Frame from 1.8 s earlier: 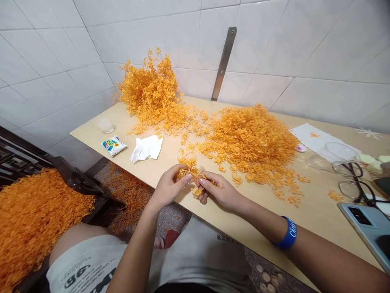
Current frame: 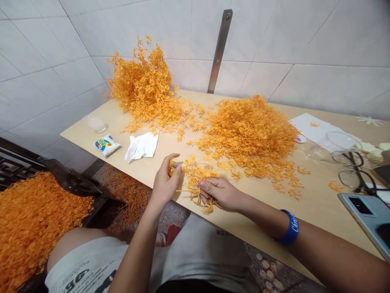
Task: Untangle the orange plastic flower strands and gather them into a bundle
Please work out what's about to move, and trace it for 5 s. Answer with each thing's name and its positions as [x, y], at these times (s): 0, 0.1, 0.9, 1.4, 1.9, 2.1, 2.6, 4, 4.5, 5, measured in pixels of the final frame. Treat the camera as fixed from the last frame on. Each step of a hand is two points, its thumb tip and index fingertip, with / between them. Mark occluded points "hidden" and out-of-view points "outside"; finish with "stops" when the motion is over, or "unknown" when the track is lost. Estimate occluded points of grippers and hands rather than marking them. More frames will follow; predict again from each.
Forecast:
orange plastic flower strand: [197, 186] [198, 184] [204, 177] [204, 179] [206, 175] [202, 178] [203, 186] [202, 193] [208, 188] [205, 189]
left hand: [181, 166]/[179, 156] [185, 168]/[176, 151] [178, 162]/[173, 152] [183, 161]/[173, 150] [184, 159]/[191, 155] [195, 170]/[199, 161] [201, 171]/[207, 173] [194, 166]/[190, 163] [200, 173]/[194, 178] [193, 163]/[188, 173]
right hand: [199, 182]/[206, 202] [199, 181]/[207, 201] [208, 170]/[200, 179] [211, 169]/[202, 179] [211, 168]/[203, 179] [203, 173]/[200, 184] [204, 173]/[204, 193] [199, 199]/[201, 206] [201, 175]/[199, 182] [198, 179]/[202, 187]

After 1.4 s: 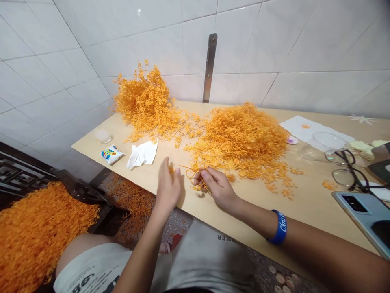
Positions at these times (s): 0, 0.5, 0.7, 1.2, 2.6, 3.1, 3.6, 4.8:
orange plastic flower strand: [197, 180] [199, 177] [196, 179] [198, 187] [196, 194] [201, 189] [200, 190] [206, 199]
left hand: [180, 165]/[171, 155] [179, 163]/[187, 160] [189, 172]/[194, 165] [195, 173]/[201, 175] [188, 169]/[185, 167] [194, 175]/[189, 180] [188, 167]/[184, 176] [180, 159]/[188, 172]
right hand: [202, 171]/[196, 181] [202, 169]/[197, 180] [195, 174]/[195, 186] [197, 175]/[200, 194] [192, 198]/[196, 206] [194, 176]/[195, 185] [192, 180]/[197, 189] [189, 193]/[194, 199]

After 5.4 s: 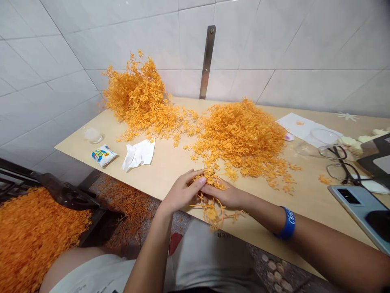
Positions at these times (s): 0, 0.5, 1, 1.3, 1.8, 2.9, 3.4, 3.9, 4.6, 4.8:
orange plastic flower strand: [211, 195] [211, 195] [209, 195] [209, 192] [212, 194] [211, 212] [215, 191] [212, 202] [218, 213] [218, 212]
left hand: [207, 178]/[211, 177] [197, 166]/[202, 172] [190, 165]/[199, 165] [198, 172]/[210, 170] [191, 166]/[197, 163] [195, 166]/[198, 158] [183, 163]/[189, 158] [208, 186]/[216, 181] [192, 165]/[193, 163] [189, 162]/[194, 155]
right hand: [197, 185]/[203, 196] [196, 186]/[204, 200] [195, 185]/[199, 198] [193, 181]/[190, 182] [197, 179]/[200, 190] [194, 214]/[187, 228] [205, 164]/[198, 174] [190, 205]/[202, 218] [194, 196]/[200, 217] [194, 198]/[199, 210]

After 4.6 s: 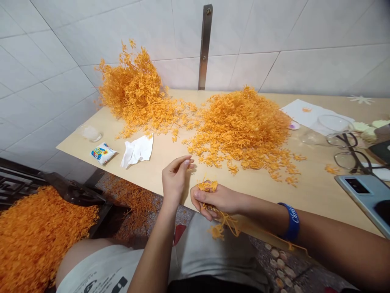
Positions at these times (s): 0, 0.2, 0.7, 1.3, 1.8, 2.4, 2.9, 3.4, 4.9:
orange plastic flower strand: [216, 208] [216, 207] [214, 203] [212, 208] [217, 212] [216, 225] [217, 198] [220, 181] [207, 190]
left hand: [190, 160]/[191, 158] [187, 157]/[192, 150] [209, 180]/[215, 171] [193, 159]/[196, 153] [211, 185]/[216, 180] [174, 153]/[181, 163] [192, 157]/[192, 149] unknown
right hand: [191, 192]/[199, 211] [191, 194]/[197, 205] [190, 195]/[192, 203] [192, 185]/[199, 205] [187, 197]/[202, 204] [187, 202]/[207, 220] [200, 164]/[186, 187] [214, 154]/[197, 151] [196, 180]/[192, 185]

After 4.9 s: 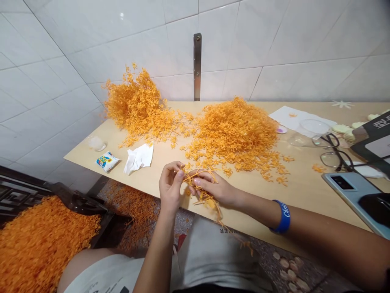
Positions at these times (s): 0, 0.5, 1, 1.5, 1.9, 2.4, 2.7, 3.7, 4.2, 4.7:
orange plastic flower strand: [202, 190] [203, 201] [199, 218] [211, 168] [202, 189] [202, 190] [190, 189] [204, 182] [204, 194] [211, 193]
left hand: [183, 170]/[181, 172] [185, 188]/[196, 184] [193, 175]/[180, 154] [171, 154]/[177, 147] [183, 176]/[190, 160] [197, 184]/[191, 165] [162, 175]/[169, 171] [202, 182]/[199, 170] [148, 173]/[147, 175] [95, 179]/[80, 175]
right hand: [192, 180]/[189, 186] [187, 197]/[186, 204] [186, 232]/[191, 239] [198, 151]/[193, 157] [189, 169]/[189, 184] [188, 173]/[191, 185] [186, 184]/[195, 195] [200, 159]/[191, 170] [188, 181]/[193, 192] [191, 177]/[189, 183]

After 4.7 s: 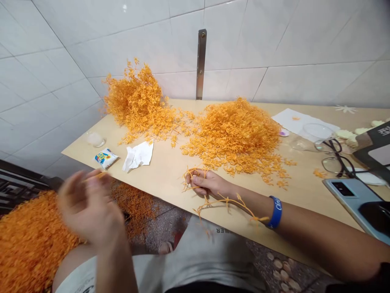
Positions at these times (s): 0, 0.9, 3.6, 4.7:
orange plastic flower strand: [210, 195] [199, 196] hidden hidden
orange plastic flower strand: hidden hidden [125, 80] [154, 91]
left hand: [91, 177]/[76, 173] [168, 163]/[172, 167] unknown
right hand: [190, 179]/[187, 183] [187, 183]/[182, 184] [118, 58]/[123, 51] [165, 89]/[165, 95]

